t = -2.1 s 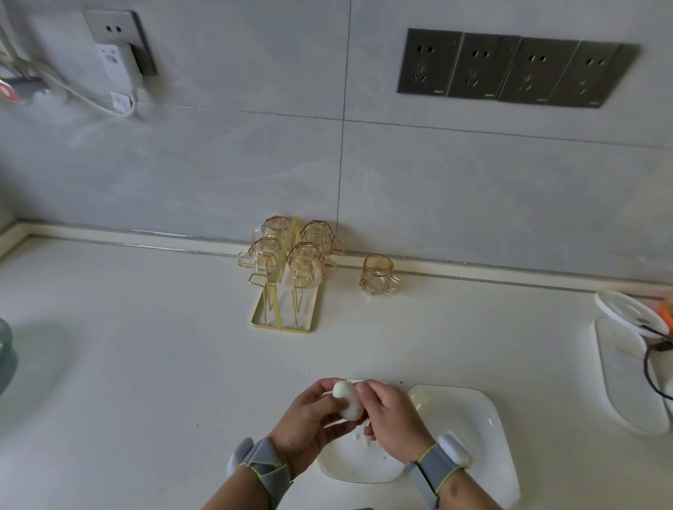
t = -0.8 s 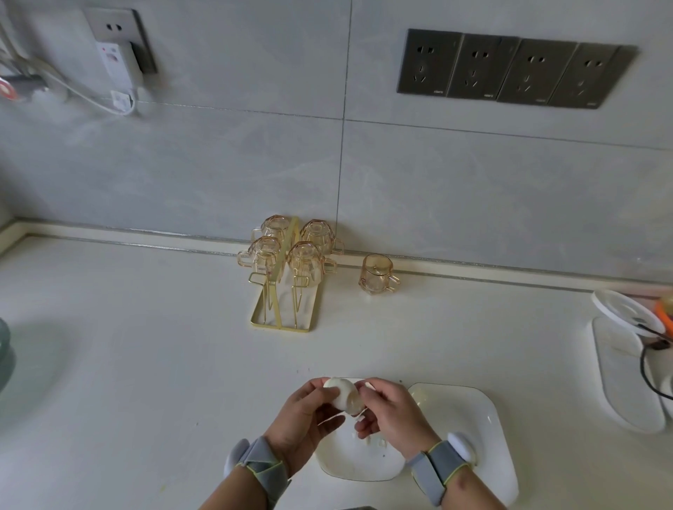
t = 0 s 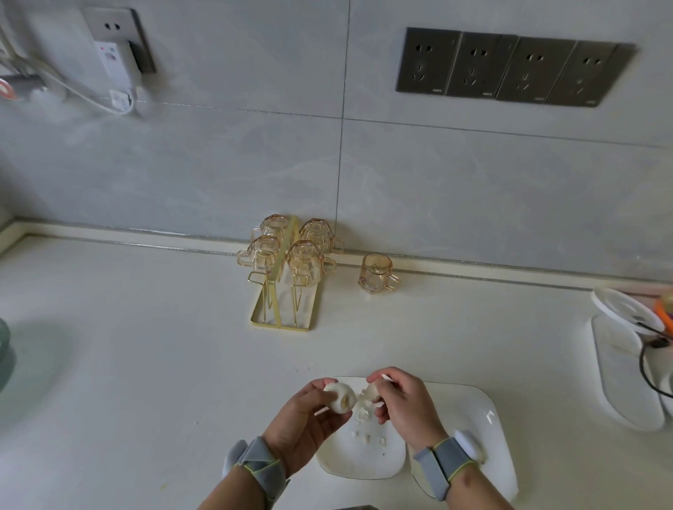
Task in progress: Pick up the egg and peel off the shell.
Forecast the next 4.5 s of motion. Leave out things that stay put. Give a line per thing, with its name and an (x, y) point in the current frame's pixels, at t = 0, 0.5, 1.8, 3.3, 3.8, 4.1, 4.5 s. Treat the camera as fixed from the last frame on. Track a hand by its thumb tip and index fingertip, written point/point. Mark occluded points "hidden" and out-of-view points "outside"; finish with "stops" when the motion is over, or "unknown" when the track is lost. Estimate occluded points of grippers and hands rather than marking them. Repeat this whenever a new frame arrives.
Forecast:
white boiled egg: (340, 397) (339, 404) (349, 412) (329, 391) (329, 393) (333, 396) (347, 411)
eggshell pieces: (369, 394) (376, 391) hidden (359, 413) stops
left hand: (339, 400)/(342, 388) (339, 415)/(345, 392) (357, 411)/(352, 403) (327, 388)/(332, 384) (329, 391)/(327, 391) (335, 394)/(332, 393) (340, 401)/(343, 409)
right hand: (382, 384)/(368, 386) (394, 380)/(380, 379) (356, 392)/(353, 407) (367, 401)/(363, 407) (373, 402)/(370, 411) (360, 412)/(350, 388) (351, 415)/(345, 396)

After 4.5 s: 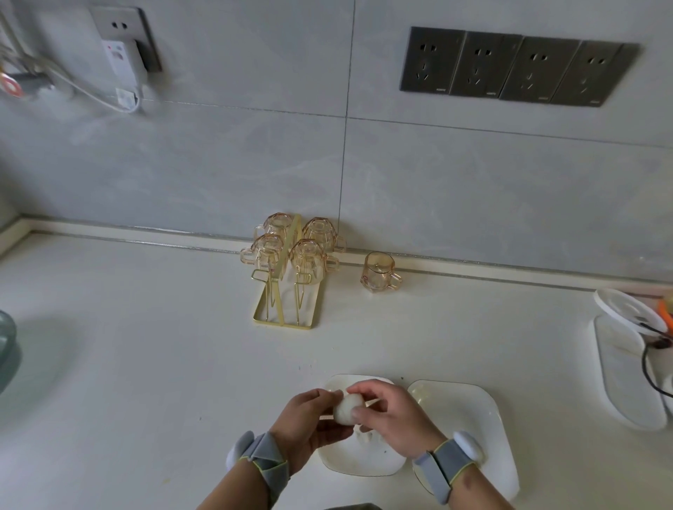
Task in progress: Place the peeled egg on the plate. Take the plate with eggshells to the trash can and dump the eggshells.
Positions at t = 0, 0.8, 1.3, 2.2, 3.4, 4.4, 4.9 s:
white boiled egg: (349, 408) (419, 400) (442, 423) (434, 405) (448, 412) hidden hidden
small white square plate: (361, 431) (361, 431) (361, 431) (366, 424) (326, 410) outside outside
eggshell pieces: (361, 410) (361, 410) (361, 410) (361, 410) (319, 395) outside outside
left hand: (342, 398)/(345, 406) (331, 398)/(339, 408) (345, 404)/(353, 415) (347, 420)/(346, 410) (285, 460)/(292, 453) outside outside
right hand: (353, 412)/(347, 393) (421, 390)/(412, 392) (447, 414)/(445, 418) (435, 394)/(443, 419) (377, 424)/(370, 429) outside outside

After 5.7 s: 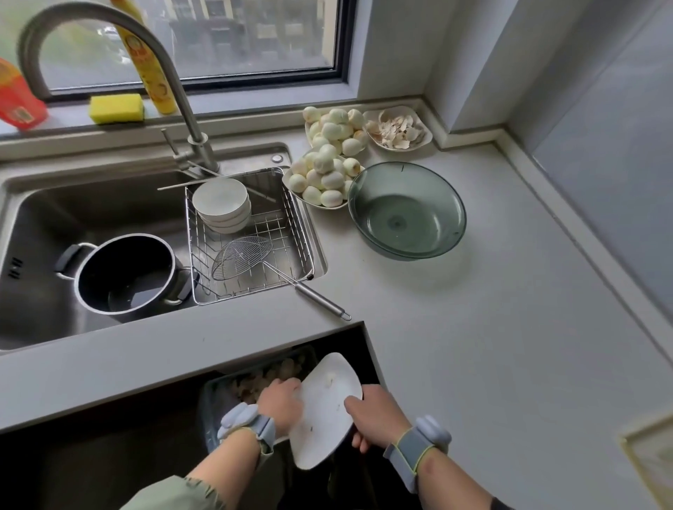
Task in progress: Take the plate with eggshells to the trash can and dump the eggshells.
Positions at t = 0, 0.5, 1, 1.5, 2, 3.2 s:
small white square plate: (325, 410) (327, 415) (330, 412) (331, 413) (331, 412) (370, 391)
left hand: (297, 392)/(300, 382) (308, 390)/(318, 396) (309, 407)/(316, 416) (321, 406)/(330, 409) (334, 396)/(336, 405) (322, 384)/(315, 386)
right hand: (352, 404)/(346, 414) (353, 408)/(349, 417) (355, 406)/(350, 417) (359, 407)/(355, 416) (356, 407)/(352, 420) (408, 410)/(399, 415)

